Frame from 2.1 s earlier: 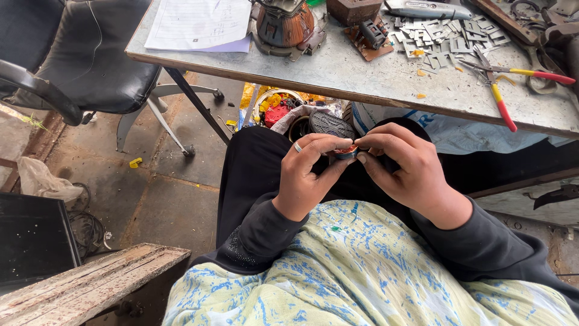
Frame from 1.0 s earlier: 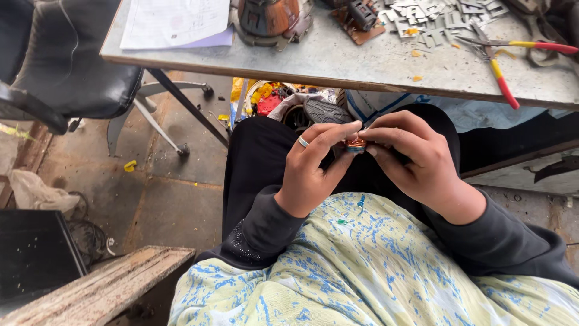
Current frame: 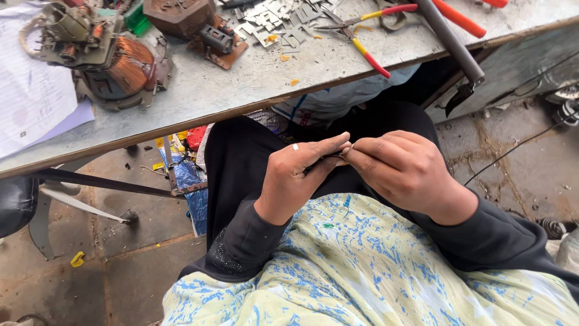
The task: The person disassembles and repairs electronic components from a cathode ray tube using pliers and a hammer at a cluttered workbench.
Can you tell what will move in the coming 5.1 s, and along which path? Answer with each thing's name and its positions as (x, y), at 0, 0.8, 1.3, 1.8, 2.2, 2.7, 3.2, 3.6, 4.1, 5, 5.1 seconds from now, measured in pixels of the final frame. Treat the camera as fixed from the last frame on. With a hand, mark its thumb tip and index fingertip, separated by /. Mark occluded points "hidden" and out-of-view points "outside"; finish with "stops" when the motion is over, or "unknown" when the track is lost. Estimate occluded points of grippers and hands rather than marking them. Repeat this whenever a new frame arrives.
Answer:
small copper wire coil: (344, 154) (345, 172) (344, 171) (348, 176) (352, 169) (351, 167) (344, 160) (341, 154) (339, 155) (341, 150) (340, 148)
strip of blue-green tape: hidden hidden hidden hidden (354, 163) (367, 159) (367, 155) (379, 147) hidden hidden hidden
left hand: (341, 161)/(345, 133) (344, 170)/(350, 136) (342, 168)/(346, 134) (347, 174)/(354, 141) (348, 173)/(353, 129) (346, 168)/(353, 131) (338, 159)/(349, 131) (336, 158)/(343, 135) (332, 157)/(335, 141) (341, 155)/(346, 134) (338, 155)/(346, 130)
right hand: (356, 165)/(350, 152) (360, 175)/(353, 160) (362, 174)/(356, 160) (356, 180)/(358, 166) (359, 168)/(366, 159) (372, 157)/(384, 150) (380, 151)/(397, 143) (392, 136)/(393, 134) (375, 146)/(370, 140) (362, 154)/(352, 123) (363, 152)/(356, 130)

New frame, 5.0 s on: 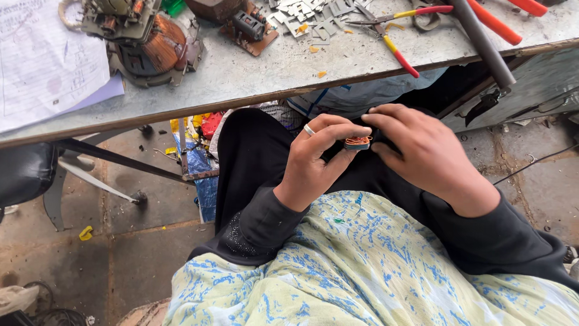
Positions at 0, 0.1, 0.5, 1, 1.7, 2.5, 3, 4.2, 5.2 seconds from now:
small copper wire coil: (357, 143) (356, 141) (349, 151) (315, 155) (261, 133) (308, 51) (304, 56) (299, 65) (301, 58)
claw hammer with dark handle: (478, 34) (478, 34) (478, 34) (478, 34) (478, 34) outside (389, 72) (388, 61) (351, 85)
left hand: (357, 149)/(364, 127) (354, 149)/(365, 123) (350, 156)/(359, 117) (320, 159)/(319, 145) (279, 135)/(276, 121) (315, 60)/(308, 40) (311, 64)/(296, 33) (303, 70)/(297, 47) (293, 76)/(293, 37)
right hand: (377, 150)/(369, 118) (378, 148)/(374, 125) (364, 157)/(356, 141) (340, 157)/(334, 143) (435, 48)/(440, 18) (490, 17)/outside (378, 103)/(386, 48) (385, 94)/(388, 42) (364, 121)/(354, 77)

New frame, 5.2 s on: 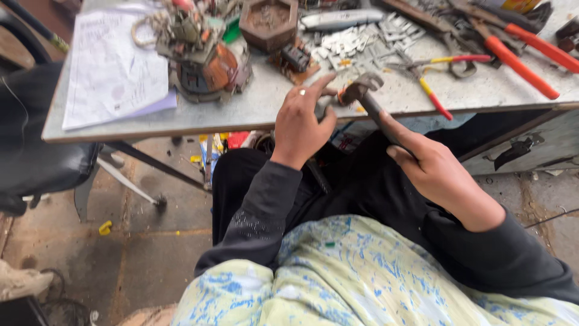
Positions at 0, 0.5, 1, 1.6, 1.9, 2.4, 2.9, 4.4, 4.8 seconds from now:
small copper wire coil: (342, 96) (344, 95) (343, 95) (340, 93) (340, 93) (340, 93) (340, 93) (358, 130) (353, 123)
claw hammer with dark handle: (385, 122) (395, 116) (398, 114) (393, 114) (382, 119) (399, 102) (380, 118) (504, 88) (518, 86)
left hand: (328, 108)/(333, 74) (343, 107)/(332, 89) (340, 105)/(334, 78) (345, 108)/(334, 77) (345, 108)/(331, 71) (342, 110)/(328, 71) (342, 116)/(326, 73) (350, 133)/(349, 121) (345, 129)/(348, 116)
right hand: (393, 156)/(387, 114) (398, 147)/(396, 105) (394, 147)/(396, 108) (396, 146)/(397, 104) (386, 146)/(382, 106) (392, 138)/(392, 97) (386, 144)/(383, 106) (466, 89)/(479, 66) (417, 93)/(418, 75)

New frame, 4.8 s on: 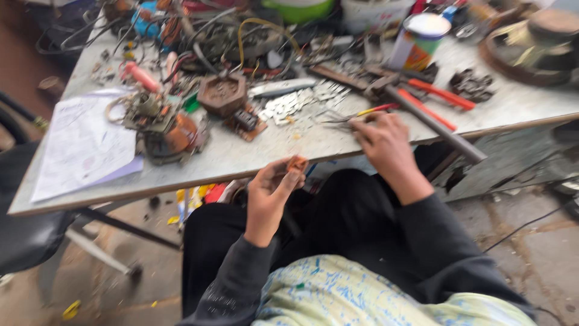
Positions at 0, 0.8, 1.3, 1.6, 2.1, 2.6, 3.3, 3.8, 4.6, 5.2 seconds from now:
small copper wire coil: (298, 165) (291, 205) (288, 208) (285, 194) (283, 205) (295, 191) (280, 204) (272, 215) (269, 220) (261, 215)
red and yellow handled pliers: (358, 120) (349, 110) stops
left hand: (295, 171)/(297, 160) (291, 222)/(288, 214) (276, 219)/(266, 220) (281, 210)/(280, 197) (288, 213)/(289, 212) (266, 204)/(271, 199) (271, 209)/(276, 190) (266, 213)/(271, 200) (265, 224)/(266, 208) (269, 219)/(263, 202)
right hand: (356, 134)/(354, 121) (305, 225)/(285, 208) (307, 205)/(304, 196) (300, 188)/(299, 177) (294, 221)/(280, 191) (308, 203)/(302, 180) (290, 215)/(278, 190) (288, 229)/(273, 205) (289, 225)/(282, 211) (282, 227)/(279, 218)

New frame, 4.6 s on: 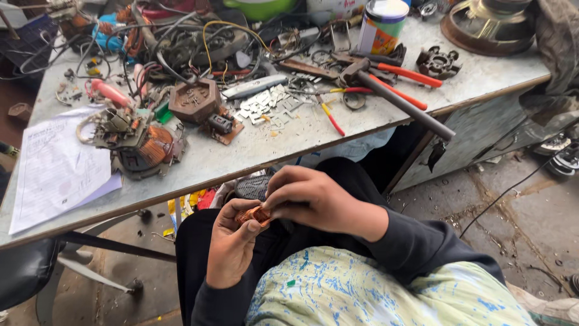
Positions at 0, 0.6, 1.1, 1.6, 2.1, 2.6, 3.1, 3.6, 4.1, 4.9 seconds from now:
small copper wire coil: (255, 216) (248, 210) (266, 200) (291, 193) (322, 197) (339, 195) (348, 195) (356, 196) (354, 201) (350, 207)
left hand: (254, 219)/(255, 203) (257, 214)/(251, 198) (262, 206)/(259, 189) (292, 201)/(295, 183) (327, 204)/(330, 186) (346, 203)/(351, 187) (355, 198)/(357, 182) (343, 189)/(353, 179) (351, 202)/(356, 187) (351, 207)/(352, 201)
right hand: (276, 219)/(268, 205) (270, 221)/(266, 212) (292, 193)/(291, 189) (317, 187)/(318, 180) (348, 204)/(347, 197) (354, 212)/(354, 205) (366, 210)/(370, 203) (355, 209)/(372, 186) (356, 212)/(363, 191) (375, 205)/(376, 200)

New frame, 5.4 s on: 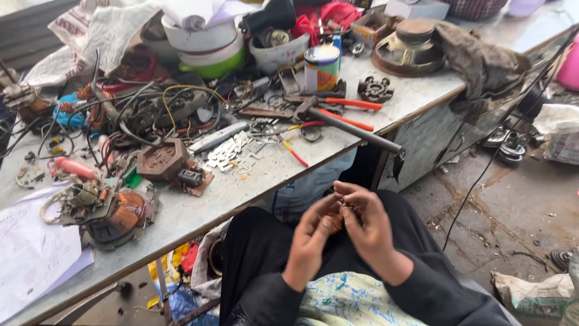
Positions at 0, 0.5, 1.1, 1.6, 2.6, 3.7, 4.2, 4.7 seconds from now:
small copper wire coil: (337, 218) hidden hidden (343, 224) (274, 199) hidden hidden hidden
brown circuit board with black transformer: (193, 180) (193, 180) (193, 180) (193, 180) (193, 180) (193, 180) (193, 180) (205, 168)
left hand: (326, 221)/(329, 201) (291, 216)/(302, 189) (289, 222)/(306, 192) (350, 236)/(352, 207) (282, 201)/(278, 187) (176, 150)/(138, 122) (218, 175)/(190, 158) (222, 181)/(190, 158)
right hand: (343, 211)/(342, 200) (303, 248)/(298, 211) (316, 269)/(305, 230) (365, 233)/(348, 176) (322, 213)/(308, 186) (292, 239)/(285, 225) (292, 254)/(285, 239) (282, 248)/(270, 233)

